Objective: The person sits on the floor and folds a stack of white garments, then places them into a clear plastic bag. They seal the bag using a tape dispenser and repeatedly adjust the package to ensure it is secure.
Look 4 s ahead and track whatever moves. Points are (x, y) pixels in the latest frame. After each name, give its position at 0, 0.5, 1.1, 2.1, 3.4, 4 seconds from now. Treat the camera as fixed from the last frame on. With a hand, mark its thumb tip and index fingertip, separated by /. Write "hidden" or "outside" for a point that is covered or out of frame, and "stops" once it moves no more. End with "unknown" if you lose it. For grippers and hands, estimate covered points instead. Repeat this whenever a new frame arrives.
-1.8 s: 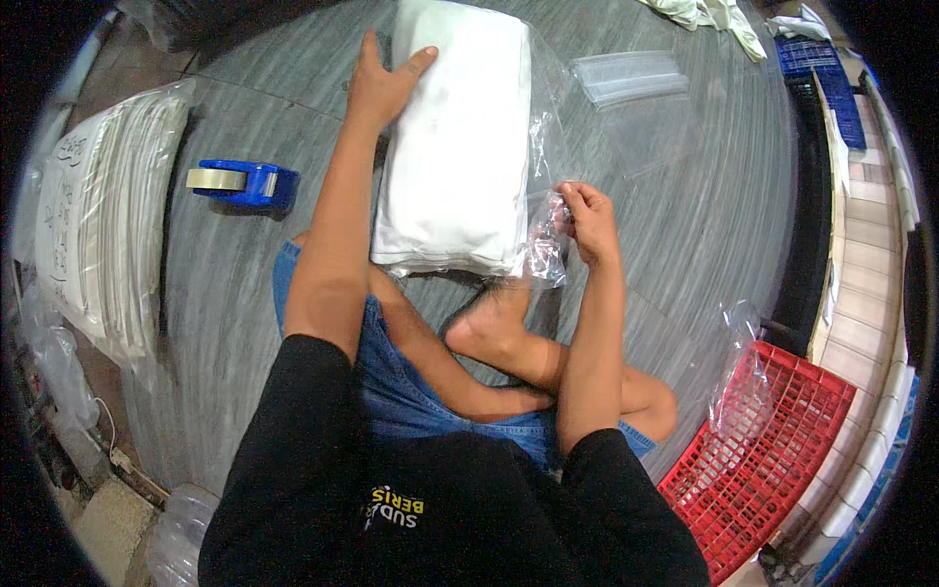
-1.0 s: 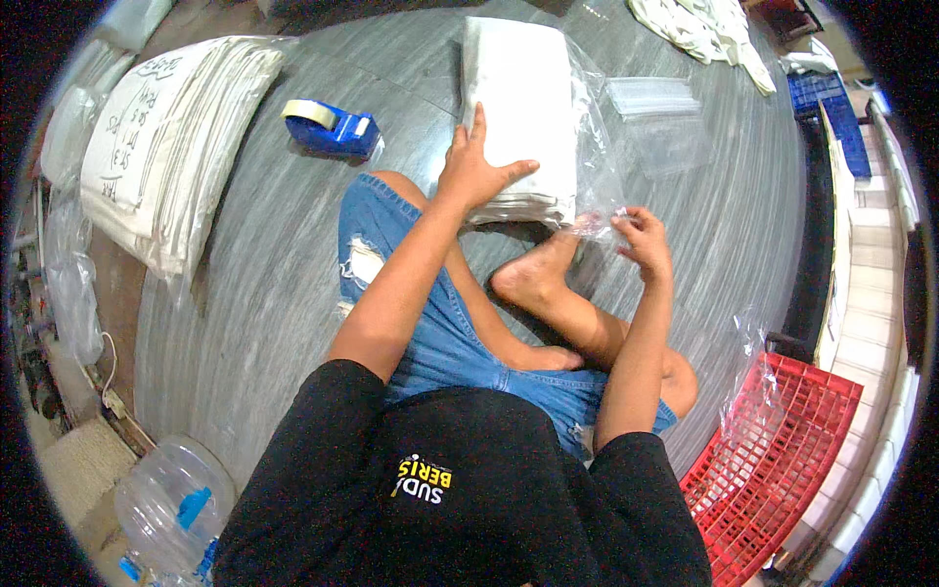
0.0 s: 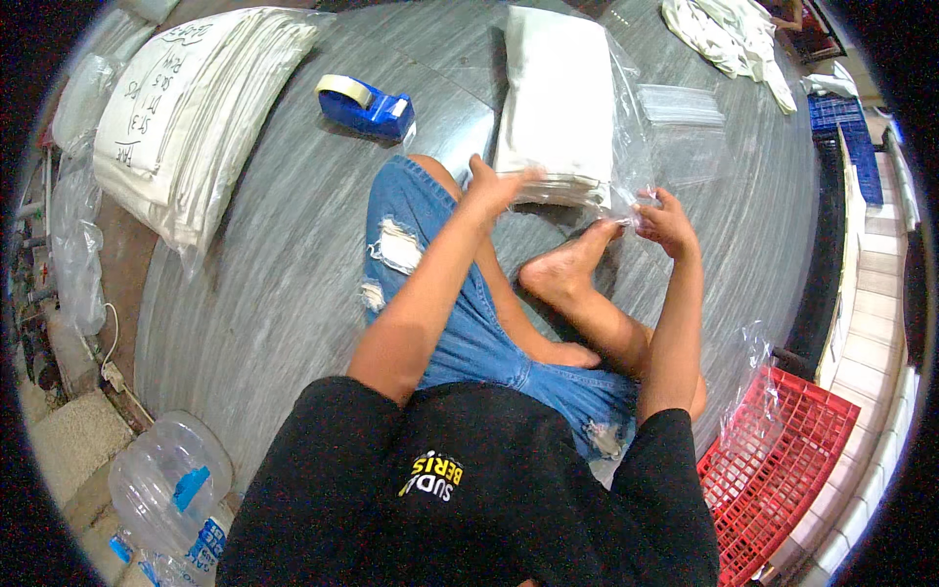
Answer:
stack of white garments in clear plastic bag: (559, 103) (576, 97) (590, 105) (588, 112) (588, 128) (578, 132)
left hand: (536, 172)/(475, 149) (529, 180)/(530, 144) (515, 173)/(518, 173) (531, 186)/(528, 193) (520, 190)/(520, 176) (506, 183)/(498, 186)
right hand: (634, 205)/(638, 198) (657, 195)/(658, 194) (668, 207)/(670, 209) (550, 196)/(543, 185) (596, 219)/(601, 214) (532, 203)/(532, 182)

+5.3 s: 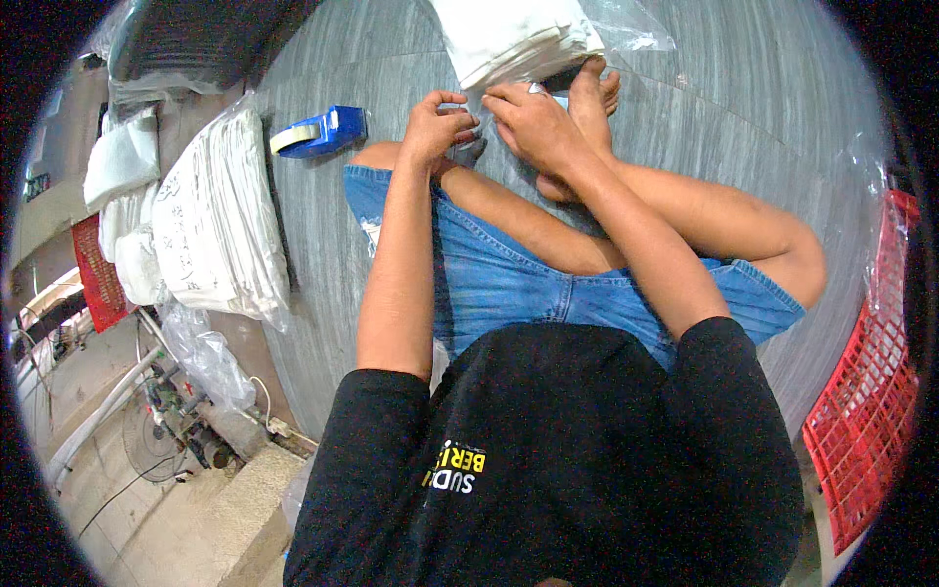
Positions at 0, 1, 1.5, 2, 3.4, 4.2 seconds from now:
stack of white garments in clear plastic bag: (512, 18) (509, 1) outside outside (505, 6) (494, 4)
left hand: (472, 114)/(466, 107) (484, 101)/(482, 103) (495, 88)/(479, 88) (486, 88)/(495, 82) (486, 111)/(489, 95) (459, 74)/(460, 83)
right hand: (502, 123)/(488, 102) (496, 107)/(494, 103) (504, 114)/(507, 104) (519, 102)/(515, 91) (522, 91)/(503, 69) (588, 29)/(597, 32)

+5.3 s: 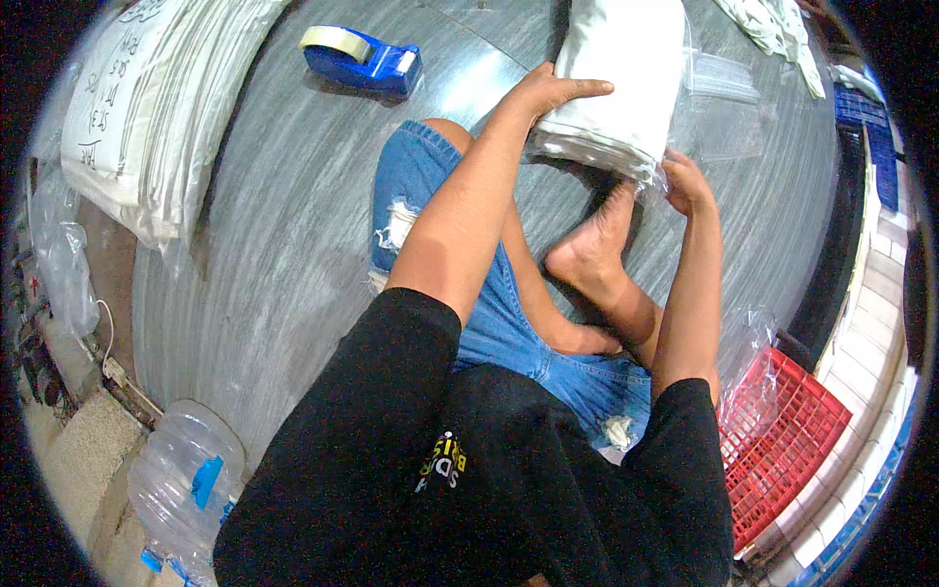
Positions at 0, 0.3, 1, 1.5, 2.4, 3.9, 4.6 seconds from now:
left hand: (602, 90)/(572, 80) (589, 81)/(562, 81) (582, 80)/(568, 95) (594, 90)/(573, 93) (596, 99)/(577, 88) (521, 166)/(502, 160) (519, 148)/(508, 150)
right hand: (651, 156)/(644, 148) (632, 135)/(625, 126) (652, 163)/(640, 169) (618, 158)/(614, 157) (704, 143)/(694, 144) (522, 178)/(528, 159) (529, 172)/(536, 173)

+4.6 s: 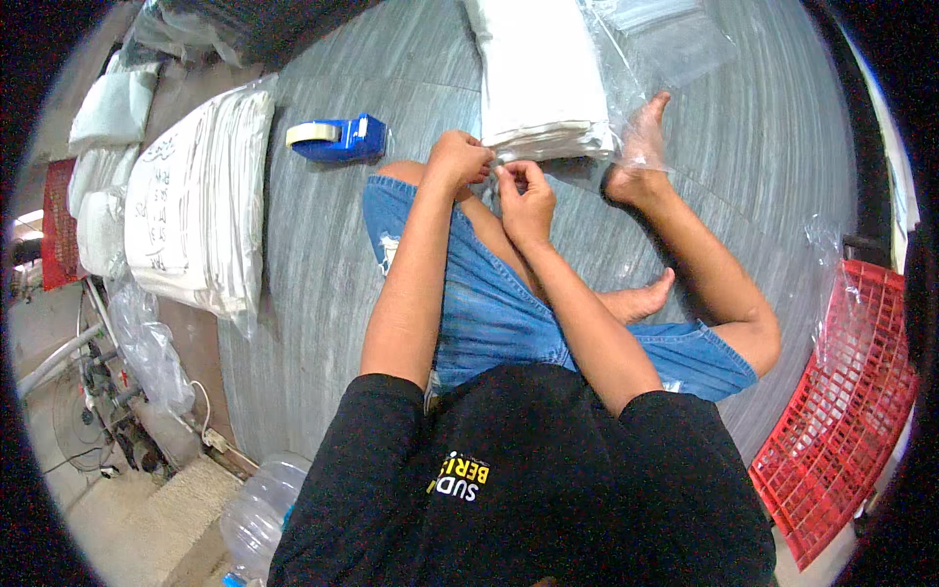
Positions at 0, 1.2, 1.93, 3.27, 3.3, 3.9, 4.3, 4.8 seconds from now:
left hand: (491, 154)/(487, 160) (499, 167)/(489, 166) (500, 170)/(490, 172) (505, 161)/(487, 165) (502, 160)/(485, 164) (503, 158)/(484, 161) (508, 150)/(487, 158) (532, 157)/(498, 151)
right hand: (500, 170)/(509, 168) (507, 172)/(515, 172) (499, 186)/(506, 174) (507, 183)/(509, 173) (506, 184)/(507, 174) (510, 175)/(512, 167) (523, 166)/(522, 159) (539, 165)/(539, 158)

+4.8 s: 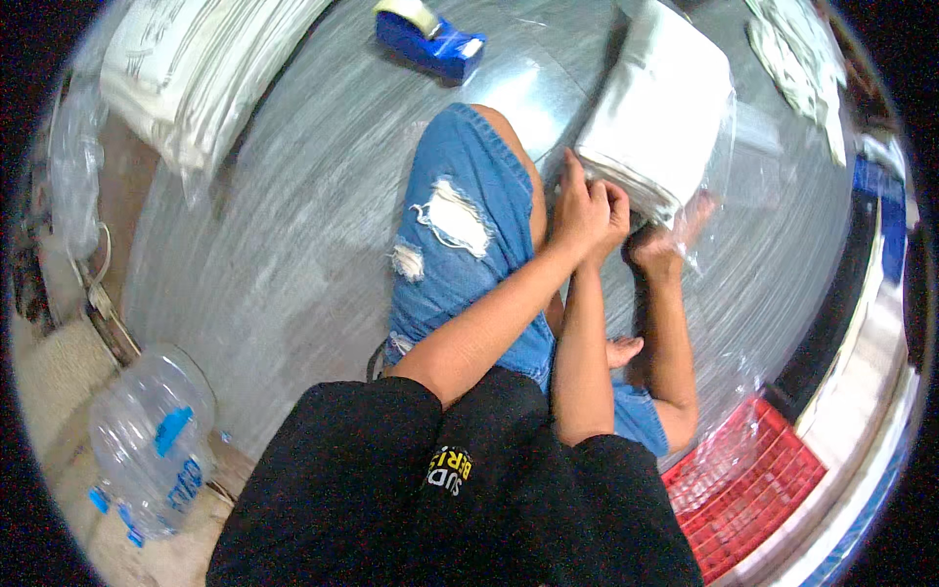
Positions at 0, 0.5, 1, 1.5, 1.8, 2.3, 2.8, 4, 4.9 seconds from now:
stack of white garments in clear plastic bag: (659, 112) (658, 108) (658, 111) (656, 106) (669, 97) (660, 91) (677, 89) (667, 89) (663, 97)
blue tape dispenser: (430, 38) (430, 38) (430, 38) (430, 38) (430, 38) (426, 51) (435, 51) (423, 94) (433, 98)
left hand: (597, 183)/(564, 153) (595, 195)/(567, 174) (604, 200)/(586, 189) (610, 196)/(586, 187) (608, 194)/(583, 184) (602, 188)/(594, 193) (614, 198)/(591, 189) (614, 201)/(589, 190) (616, 210)/(593, 199)
right hand: (594, 191)/(598, 185) (610, 200)/(615, 194) (617, 204)/(623, 203) (630, 199)/(640, 206) (517, 90)/(538, 66) (465, 81)/(482, 48) (478, 34)/(484, 42) (477, 66)/(491, 67) (503, 63)/(509, 74)

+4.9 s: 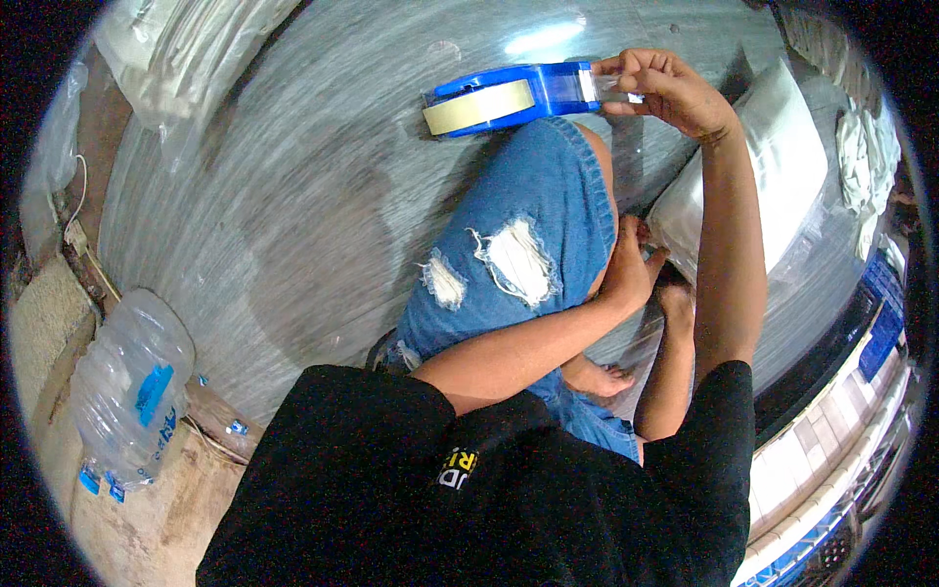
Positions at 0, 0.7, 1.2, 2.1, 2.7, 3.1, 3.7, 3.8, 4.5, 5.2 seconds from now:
stack of white garments in clear plastic bag: (756, 172) (753, 174) (754, 180) (733, 221) (733, 243) (735, 238) (733, 223) (733, 222) (732, 215) (740, 218)
strip of clear tape: (613, 90) (618, 99) (673, 164) (657, 276) (644, 253) (652, 249) (659, 243) (660, 243) (673, 245) hidden
left hand: (660, 254)/(643, 236) (659, 255)/(642, 238) (659, 249)/(641, 227) (663, 230)/(679, 185) (676, 233)/(764, 205) (676, 230)/(762, 200) (678, 226)/(739, 162) (685, 224)/(735, 157) (657, 213)/(708, 166) (669, 231)/(709, 177)
right hand: (627, 77)/(626, 89) (623, 80)/(626, 93) (677, 137)/(669, 146) (652, 266)/(661, 278) (639, 238)/(651, 252) (650, 234)/(659, 248) (652, 230)/(664, 248) (652, 229)/(665, 247) (663, 237)/(675, 253) (704, 268)/(715, 282)

